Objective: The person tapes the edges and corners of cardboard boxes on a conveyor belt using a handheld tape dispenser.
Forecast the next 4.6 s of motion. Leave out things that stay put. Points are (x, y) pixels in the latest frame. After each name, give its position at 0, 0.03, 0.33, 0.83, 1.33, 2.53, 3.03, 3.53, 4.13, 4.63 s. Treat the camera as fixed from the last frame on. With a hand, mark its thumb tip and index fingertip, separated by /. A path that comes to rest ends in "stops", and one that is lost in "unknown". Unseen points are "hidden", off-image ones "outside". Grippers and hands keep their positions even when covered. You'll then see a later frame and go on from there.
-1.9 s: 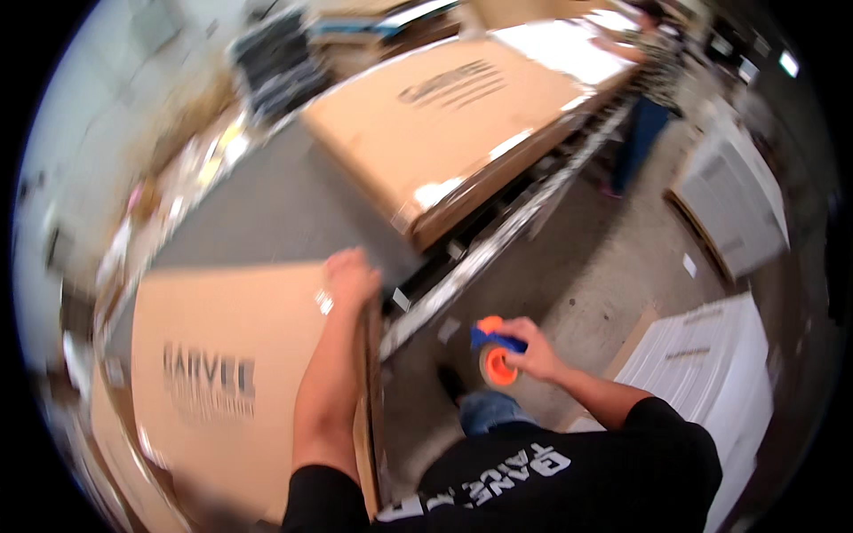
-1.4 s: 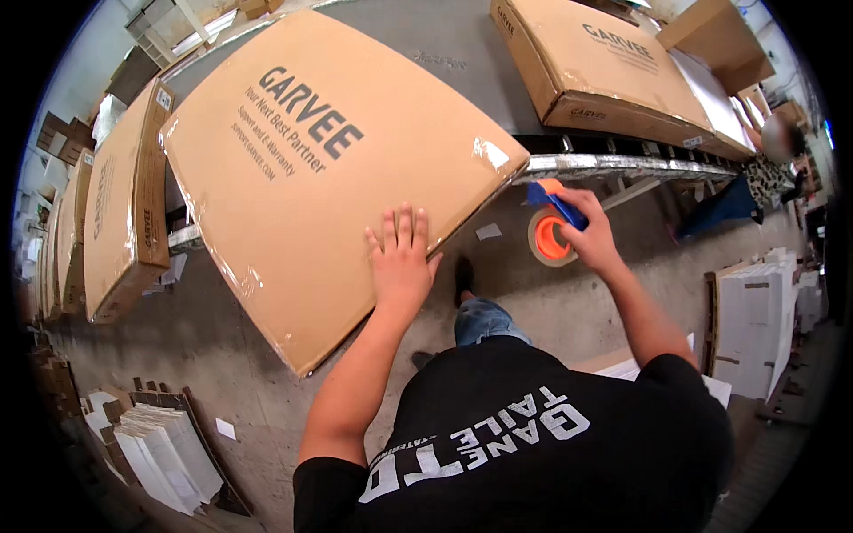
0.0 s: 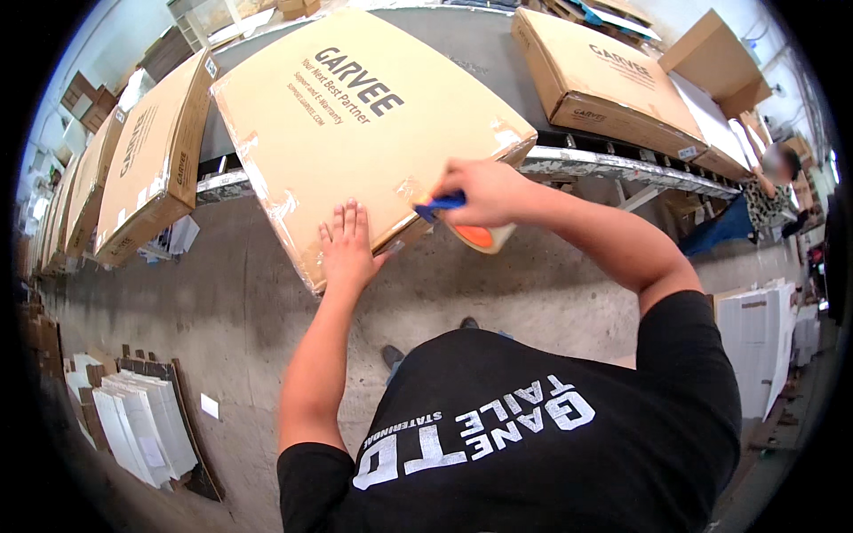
blue and orange tape dispenser: (467, 217) (450, 212) (480, 264) (540, 243) (534, 140) (515, 185) (416, 268) (365, 299) (284, 309) (301, 303)
large GARVEE cardboard box: (360, 133) (358, 133) (356, 132) (370, 123) (431, 99) (422, 95) (367, 134) (358, 141) (326, 143) (336, 143)
left hand: (387, 254)/(358, 206) (387, 254)/(358, 205) (397, 254)/(375, 206) (459, 203)/(461, 164) (507, 164)/(498, 132) (524, 127)/(521, 122) (486, 196)/(486, 185) (404, 249)/(404, 236) (317, 285)/(355, 277) (318, 286)/(358, 271)
right hand: (452, 218)/(441, 200) (436, 208)/(426, 191) (466, 273)/(461, 258) (547, 234)/(535, 222) (542, 140)/(521, 135) (529, 187)/(523, 173) (423, 275)/(433, 248) (372, 306)/(386, 279) (289, 313)/(301, 294) (301, 308)/(316, 289)

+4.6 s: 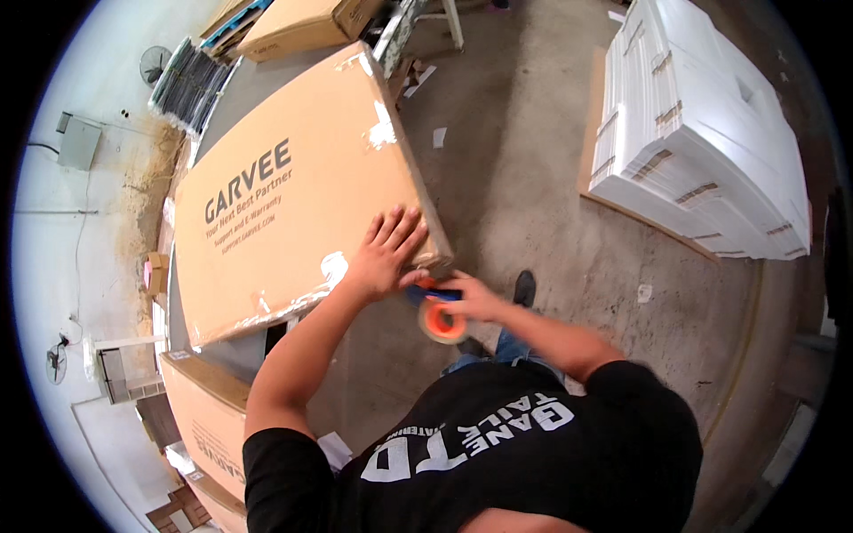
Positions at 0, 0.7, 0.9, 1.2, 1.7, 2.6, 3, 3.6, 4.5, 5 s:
blue and orange tape dispenser: (439, 309) (570, 256) (565, 280) (537, 274) (490, 235) (505, 130) (440, 41) (362, 35) (294, 15) (452, 46)
large GARVEE cardboard box: (293, 200) (298, 189) (295, 181) (302, 188) (283, 206) (273, 203) (288, 200) (275, 183) (278, 164) (269, 149)
left hand: (426, 275)/(426, 224) (395, 125)/(386, 100) (386, 83)/(377, 64) (360, 61)/(351, 65) (220, 286)/(207, 297) (218, 362)/(235, 381) (322, 419)/(353, 433) (344, 410)/(381, 415) (384, 102)/(403, 109) (384, 157)/(339, 144)
right hand: (444, 310)/(430, 289) (566, 262)/(571, 242) (566, 284)/(577, 267) (547, 284)/(560, 262) (514, 234)/(492, 221) (522, 121)/(497, 122) (452, 32)/(437, 36) (372, 22)/(361, 23) (299, 0)/(289, 15) (455, 27)/(442, 43)

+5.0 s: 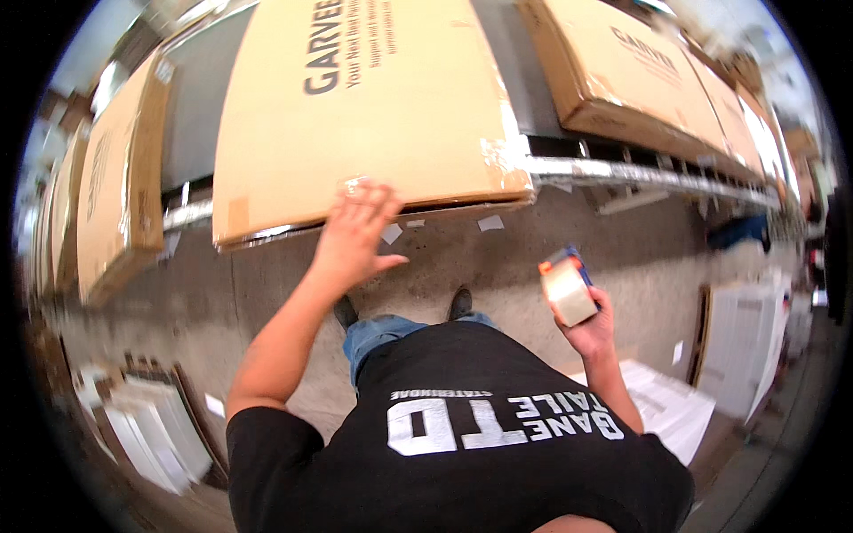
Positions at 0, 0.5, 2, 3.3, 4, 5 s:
blue and orange tape dispenser: (568, 285) (507, 217) (321, 255) (518, 258) (588, 211) (348, 236)
large GARVEE cardboard box: (367, 107) (347, 100) (309, 102) (416, 95) (427, 83) (365, 80)
left hand: (402, 258)/(400, 199) (397, 215)/(394, 156) (285, 243)/(272, 183) (484, 201)/(498, 155) (521, 163)/(523, 126) (459, 203)/(473, 197)
right hand: (592, 286)/(570, 269) (501, 205)/(503, 173) (314, 285)/(325, 269) (522, 251)/(506, 225) (600, 211)/(587, 188) (347, 236)/(384, 216)

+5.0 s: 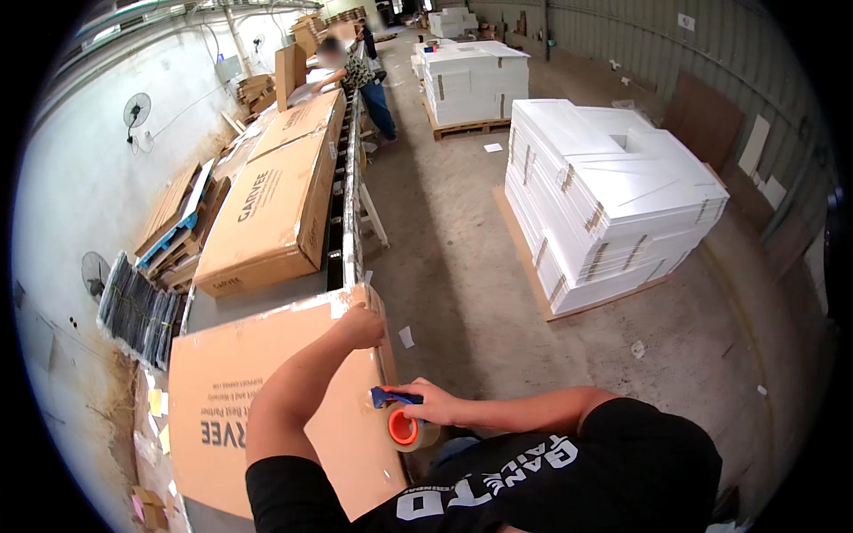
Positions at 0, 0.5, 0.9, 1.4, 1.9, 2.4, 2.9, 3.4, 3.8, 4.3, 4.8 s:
blue and orange tape dispenser: (405, 418) (419, 486) outside outside outside outside (574, 392) (517, 305) (495, 256) (424, 168) (330, 128)
large GARVEE cardboard box: (280, 406) (280, 405) (288, 423) (292, 417) (281, 408) (288, 406) (281, 409) (278, 405) (223, 395) stops
large GARVEE cardboard box: (267, 216) (267, 216) (267, 216) (267, 216) (267, 216) (267, 216) (267, 216) (267, 216) (267, 216) (281, 182) (279, 202)
left hand: (379, 344)/(374, 336) (384, 429)/(386, 416) (398, 477)/(399, 455) (394, 506)/(378, 476) (387, 512)/(371, 486) (385, 504)/(372, 479) (345, 460)/(338, 466) (339, 293)/(335, 298) (336, 224)/(320, 208) (315, 240)/(290, 229) (255, 220)/(243, 223)
right hand: (404, 417)/(388, 392) (418, 487)/(400, 460) outside/(437, 529) outside outside/(431, 518) outside/(444, 523) (584, 392)/(581, 373) (528, 301)/(523, 287) (503, 248)/(499, 242) (431, 163)/(425, 160) (336, 120)/(334, 116)

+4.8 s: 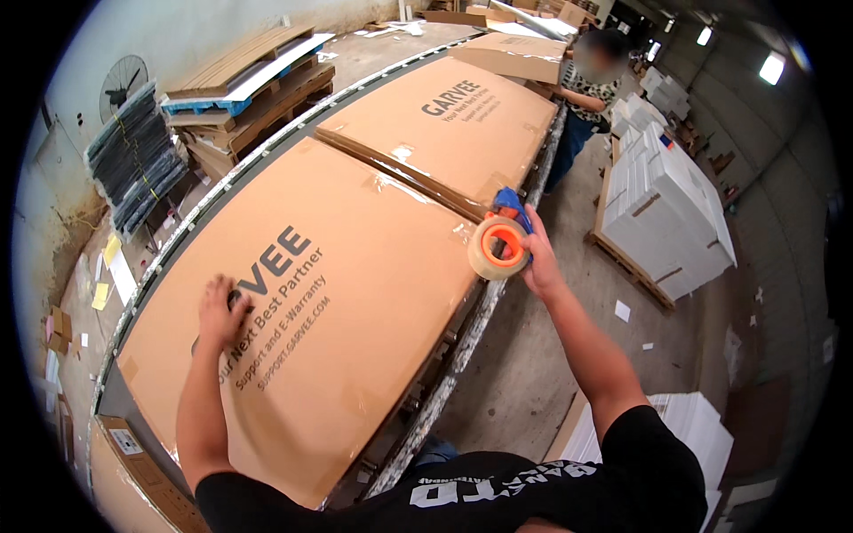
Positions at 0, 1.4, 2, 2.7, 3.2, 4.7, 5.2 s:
blue and orange tape dispenser: (500, 237) (468, 220) (544, 282) (519, 271) (558, 319) (529, 301) (571, 303)
large GARVEE cardboard box: (300, 306) (320, 322) (310, 337) (294, 340) (299, 334) (303, 330) (294, 336)
left hand: (245, 300)/(228, 282) (428, 389)/(403, 324) (439, 361)/(430, 304) (452, 346)/(425, 299) (441, 355)/(424, 306) (454, 345)/(443, 299) (455, 342)/(435, 298)
right hand: (524, 244)/(525, 211) (488, 215)/(467, 202) (558, 277)/(539, 252) (524, 274)/(501, 255) (571, 320)/(577, 310) (511, 293)/(535, 297) (575, 309)/(590, 288)

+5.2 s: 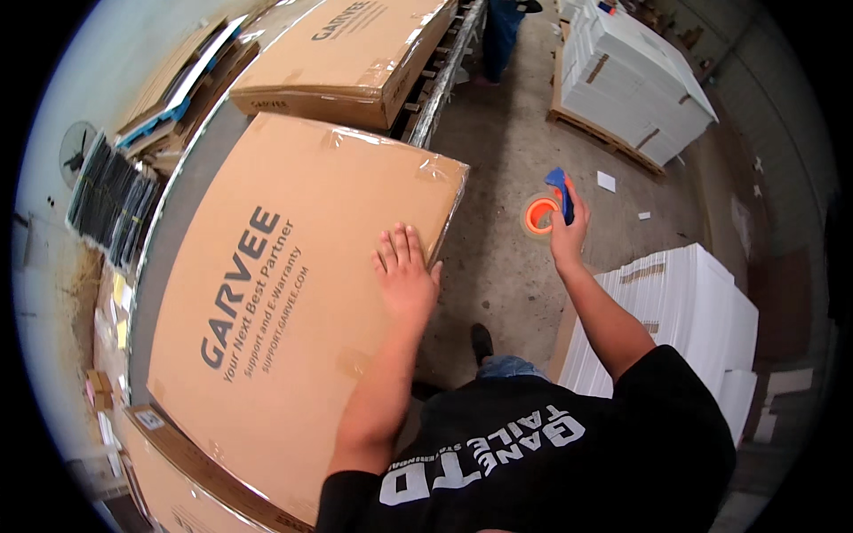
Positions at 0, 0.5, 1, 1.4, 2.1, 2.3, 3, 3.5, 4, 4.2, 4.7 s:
blue and orange tape dispenser: (549, 207) (475, 194) (419, 180) (483, 236) (440, 343) (413, 359) (428, 374) (407, 466) (339, 497) (399, 489) (406, 505)
large GARVEE cardboard box: (293, 300) (296, 303) (294, 302) (297, 294) (297, 364) (289, 367) (292, 369) (282, 450) (271, 451) (269, 446) (288, 451)
left hand: (437, 267)/(406, 229) (433, 262)/(388, 228) (434, 260)/(390, 227) (441, 261)/(398, 225) (382, 402)/(328, 373) (389, 381)/(333, 350) (391, 375)/(332, 353) (347, 486)/(290, 474) (348, 476)/(291, 473) (347, 474)/(296, 467) (372, 525)/(368, 516)
right hand: (555, 212)/(567, 189) (486, 202)/(462, 187) (417, 182)/(403, 167) (492, 246)/(480, 234) (445, 348)/(421, 326) (410, 366)/(389, 340) (426, 380)/(412, 363) (412, 472)/(396, 455) (327, 502)/(317, 485) (400, 497)/(387, 479) (433, 509)/(406, 509)

